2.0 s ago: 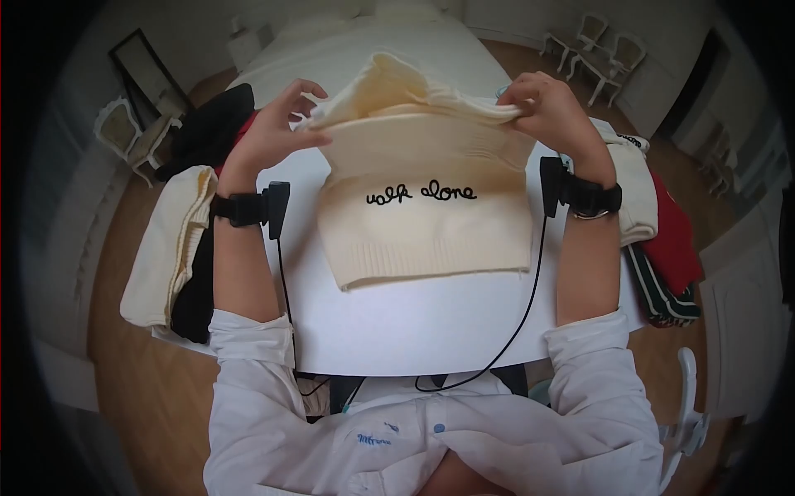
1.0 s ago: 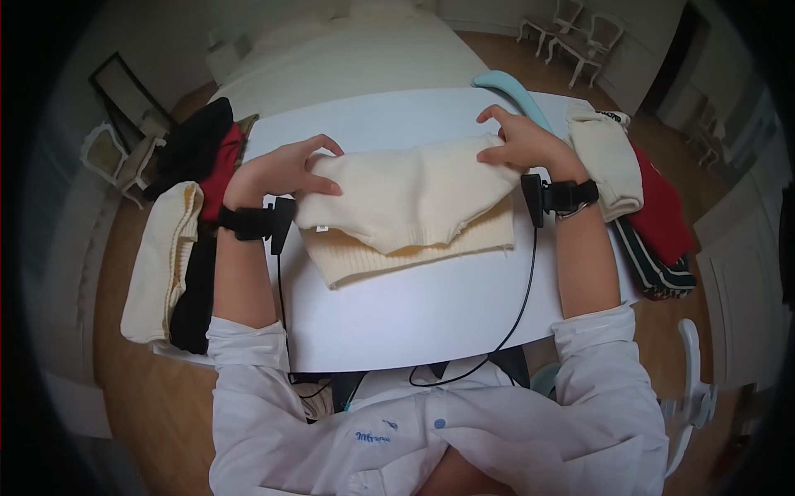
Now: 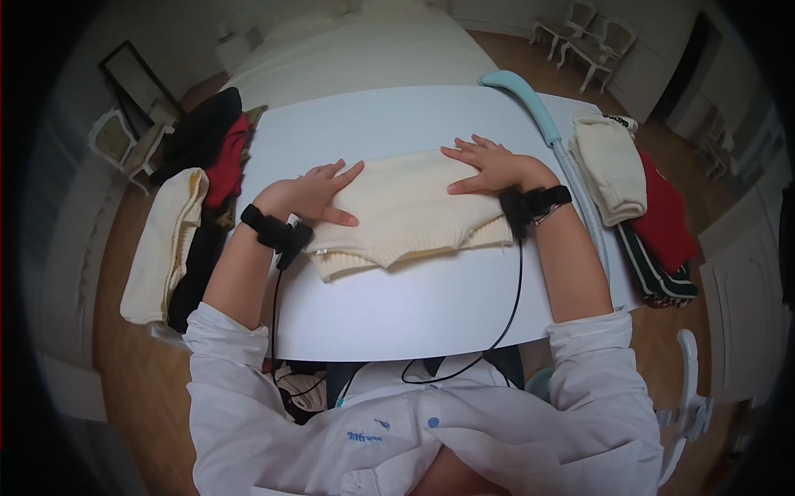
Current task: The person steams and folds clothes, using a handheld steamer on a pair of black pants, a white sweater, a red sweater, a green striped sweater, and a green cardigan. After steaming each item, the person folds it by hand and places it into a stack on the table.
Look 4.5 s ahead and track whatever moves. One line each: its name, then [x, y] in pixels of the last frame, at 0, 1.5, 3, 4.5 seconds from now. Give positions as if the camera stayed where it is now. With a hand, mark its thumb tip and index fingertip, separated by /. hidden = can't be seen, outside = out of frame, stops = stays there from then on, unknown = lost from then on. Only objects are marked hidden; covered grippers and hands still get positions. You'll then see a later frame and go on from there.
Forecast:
cream sweater with black lettering: [407, 213] [164, 240] stops
red knit sweater: [663, 217] [663, 217] [660, 215] [375, 137]
left hand: [353, 228]/[357, 167] [124, 296]/[120, 289] [300, 208]/[307, 113] [276, 88]/[269, 78]
right hand: [450, 196]/[448, 150] [197, 186]/[201, 156] [669, 193]/[682, 187] [467, 86]/[463, 62]

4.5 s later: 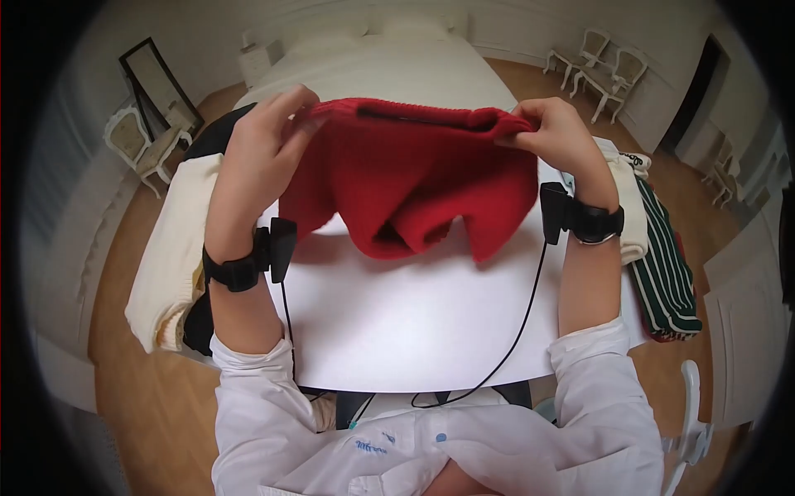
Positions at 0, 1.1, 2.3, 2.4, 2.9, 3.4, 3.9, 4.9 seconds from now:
red knit sweater: [407, 174] [409, 205] stops
left hand: [320, 118]/[313, 107] [338, 161]/[355, 100] [357, 235]/[357, 167] stops
right hand: [503, 132]/[499, 107] [484, 133]/[495, 90] [469, 207]/[481, 155] stops

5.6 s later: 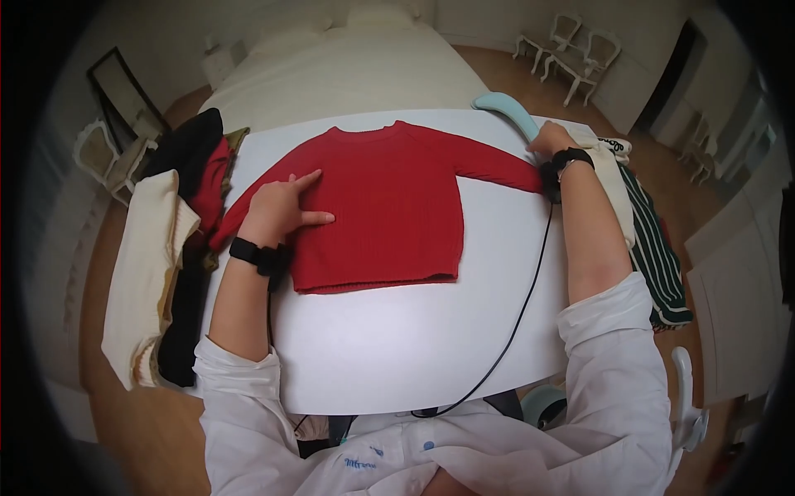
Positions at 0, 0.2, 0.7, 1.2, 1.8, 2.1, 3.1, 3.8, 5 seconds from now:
light blue handheld steamer: [514, 113] [515, 111] [432, 126] [432, 166] [335, 124] [339, 133] [327, 156] [269, 214] [338, 148]
left hand: [330, 224]/[316, 171] [332, 225]/[316, 173] [332, 225]/[314, 170] [384, 260]/[359, 210] [388, 271]/[383, 204] [386, 267]/[383, 201] [397, 269]/[397, 210] [411, 275]/[416, 220] [411, 279]/[417, 217]
right hand: [529, 147]/[541, 137] [538, 148]/[544, 140] [522, 166]/[496, 121] [535, 211]/[484, 160] [388, 134]/[372, 115] [418, 149]/[380, 116] [415, 161]/[376, 136] [363, 205]/[299, 180] [426, 162]/[385, 128]

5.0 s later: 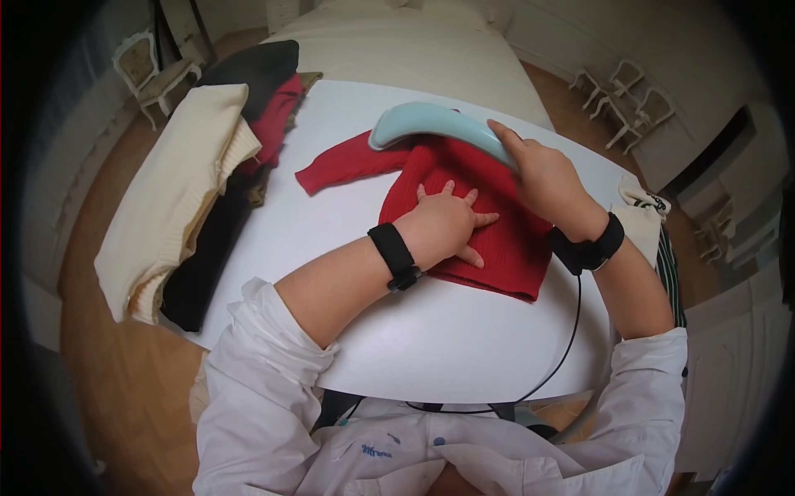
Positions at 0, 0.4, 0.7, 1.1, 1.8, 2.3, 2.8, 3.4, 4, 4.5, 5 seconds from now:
light blue handheld steamer: [445, 123] [437, 148] [479, 129] [486, 128] [535, 164] [466, 138] [452, 136] [461, 181] [474, 229] [511, 246] [542, 221]
left hand: [475, 272]/[493, 215] [475, 271]/[494, 216] [475, 273]/[494, 215] [470, 256]/[480, 211] [374, 153]/[365, 134] [361, 148]/[363, 136] [355, 149]/[363, 136] [355, 149]/[364, 134] [364, 153]/[364, 133] [365, 146]/[364, 134] [394, 178]/[358, 134]
right hand: [522, 167]/[498, 122] [533, 183]/[497, 138] [560, 179]/[530, 133] [566, 214]/[554, 153] [610, 217]/[587, 171] [556, 173]/[515, 133] [535, 178]/[496, 138] [556, 193]/[505, 160] [575, 246]/[530, 214] [617, 270]/[574, 236] [635, 273]/[601, 223]

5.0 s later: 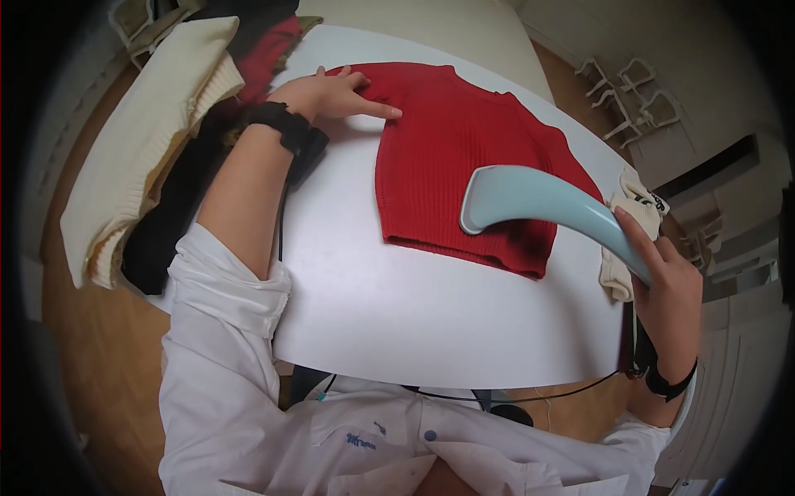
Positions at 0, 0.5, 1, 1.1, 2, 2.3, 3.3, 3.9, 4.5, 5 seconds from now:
red knit sweater: [468, 167] [465, 168] [458, 170] [455, 175] [439, 178] [435, 176] [439, 169] [436, 165] [433, 168] [427, 169]
light blue handheld steamer: [554, 198] [495, 93] [545, 166] [550, 179] [470, 92] [503, 122] [580, 231] [503, 163] [482, 146] [463, 102]
left hand: [391, 130]/[356, 81] [372, 129]/[358, 82] [363, 122]/[360, 82] [363, 123]/[361, 82] [361, 125]/[360, 81] [361, 116]/[373, 78] [365, 113]/[378, 75] [384, 124]/[382, 79] [345, 110]/[381, 75] [345, 112]/[381, 76]
right hand: [643, 271]/[621, 212] [573, 159]/[546, 107] [625, 240]/[600, 177] [631, 255]/[609, 193] [558, 145]/[516, 93] [597, 181]/[559, 125] [651, 304]/[637, 247] [583, 225]/[561, 163] [580, 198]/[541, 138] [556, 163]/[510, 105]

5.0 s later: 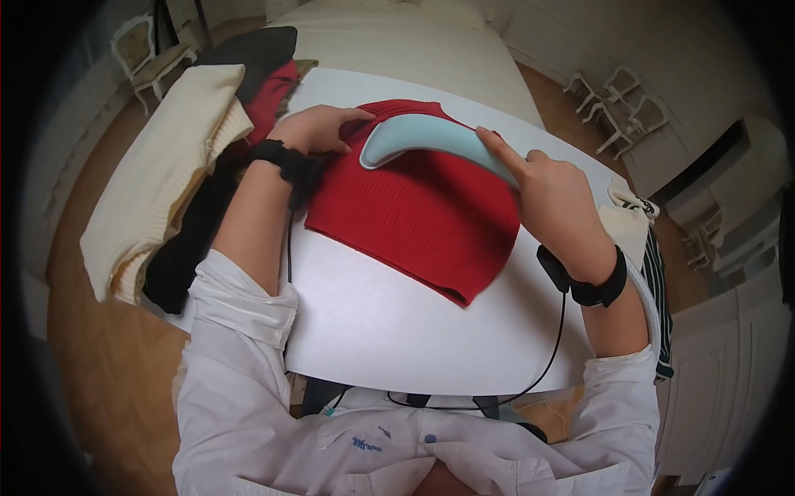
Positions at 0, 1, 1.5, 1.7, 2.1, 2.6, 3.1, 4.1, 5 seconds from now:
red knit sweater: [417, 198] [426, 189] [430, 188] [427, 188] [428, 189] [430, 192] [419, 187] stops
light blue handheld steamer: [441, 136] [492, 136] [474, 186] [475, 142] [449, 149] [503, 225] [547, 184] [522, 171] [518, 191]
left hand: [343, 152]/[372, 116] [350, 152]/[371, 119] [354, 160]/[371, 118] [354, 171]/[375, 118] [344, 175]/[368, 124] [348, 159]/[366, 121] [354, 139]/[384, 111] [384, 206]/[414, 159] [371, 176]/[392, 138]
right hand: [528, 181]/[481, 135] [568, 193]/[550, 143] [564, 229]/[533, 183] [553, 196]/[532, 149] [541, 194]/[509, 150] [599, 280]/[571, 223] [615, 242]/[600, 192] [595, 227]/[578, 181] [605, 236]/[575, 194]

